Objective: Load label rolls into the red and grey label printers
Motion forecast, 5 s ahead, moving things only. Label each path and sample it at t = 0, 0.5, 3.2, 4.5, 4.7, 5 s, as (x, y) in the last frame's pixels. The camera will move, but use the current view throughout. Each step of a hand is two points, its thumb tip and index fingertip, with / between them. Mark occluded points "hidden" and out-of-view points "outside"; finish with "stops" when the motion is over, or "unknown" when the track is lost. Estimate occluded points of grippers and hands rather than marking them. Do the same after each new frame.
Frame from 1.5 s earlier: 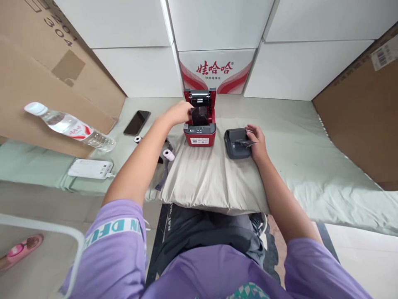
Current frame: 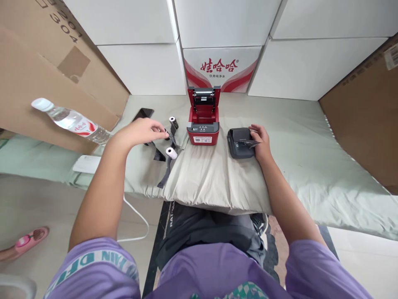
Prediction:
white label roll with purple-grey tail: (171, 153) (179, 143) hidden hidden hidden hidden
left hand: (168, 137)/(164, 136) (172, 144)/(174, 138) (213, 105)/(207, 117) (236, 136)/(235, 123) (234, 151)/(231, 136) (230, 155)/(230, 140)

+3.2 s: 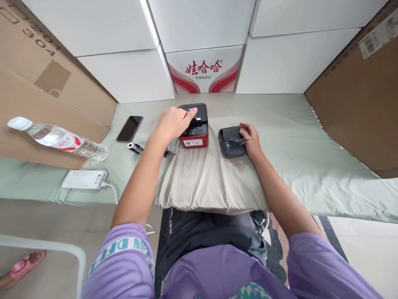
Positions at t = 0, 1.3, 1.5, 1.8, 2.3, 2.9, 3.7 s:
left hand: (198, 107)/(195, 119) (224, 137)/(223, 124) (226, 151)/(222, 136) (223, 155)/(221, 140) (217, 157)/(222, 147) (218, 150)/(224, 136) (222, 147)/(225, 140)
right hand: (238, 129)/(239, 125) (239, 129)/(239, 125) (241, 127)/(239, 126) (245, 126)/(242, 123) (247, 126)/(244, 125) (244, 126)/(242, 126) (230, 134)/(233, 133)

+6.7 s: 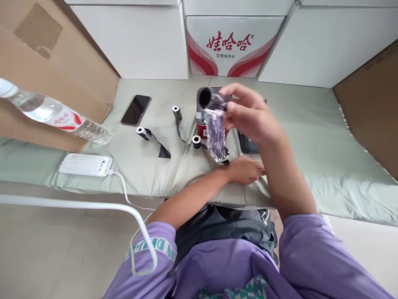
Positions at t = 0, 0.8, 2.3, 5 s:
grey label printer: (248, 143) (248, 143) (261, 136) (254, 129)
thin black label roll with wide core: (211, 99) (252, 125) hidden hidden
right hand: (225, 106)/(223, 98) (258, 128)/(252, 123) (259, 131)/(253, 117) (217, 90)/(212, 93)

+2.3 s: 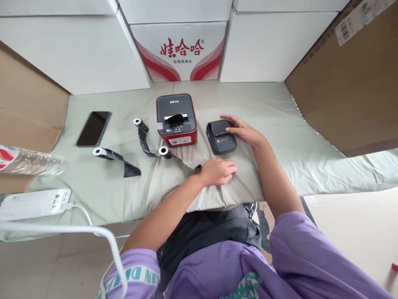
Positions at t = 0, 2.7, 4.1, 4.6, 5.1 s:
grey label printer: (221, 137) (213, 135) stops
black label roll with white end: (141, 125) (141, 125) (141, 125) (135, 117) (127, 105)
right hand: (225, 131)/(219, 118) (171, 98)/(170, 101) (119, 134)/(108, 137) (123, 124)/(118, 117) (133, 114)/(124, 103)

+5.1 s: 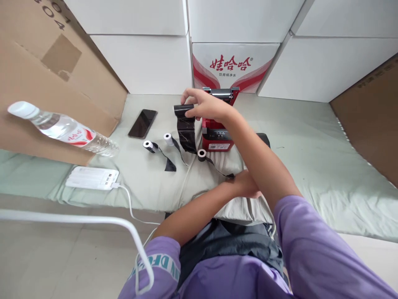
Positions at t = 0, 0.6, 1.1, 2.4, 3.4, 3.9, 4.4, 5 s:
grey label printer: (264, 140) (264, 140) (264, 140) (264, 140) (264, 140) (264, 140) (264, 152) (263, 152)
black label roll with white end: (184, 110) (267, 72) (240, 102) (221, 128) hidden hidden hidden hidden
right hand: (186, 118)/(181, 107) (267, 88)/(270, 53) (237, 110)/(237, 97) (234, 105)/(231, 110) (221, 125)/(226, 107) (272, 130)/(266, 128) (268, 132)/(262, 131) (268, 132)/(262, 130)

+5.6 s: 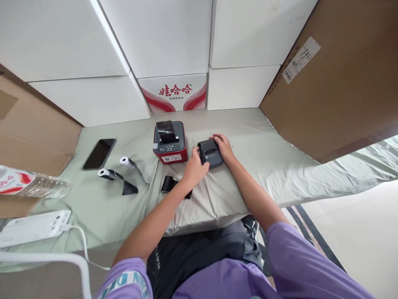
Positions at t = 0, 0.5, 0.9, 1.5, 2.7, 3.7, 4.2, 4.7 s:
thin black label roll with wide core: hidden hidden hidden (208, 145) (209, 143) (148, 163) (152, 164) (152, 164)
black label roll with white rim: (167, 184) (167, 184) (167, 184) (167, 184) (167, 184) (167, 184) (170, 179) (180, 153)
left hand: (206, 163)/(200, 147) (202, 165)/(200, 153) (202, 155)/(203, 144) unknown

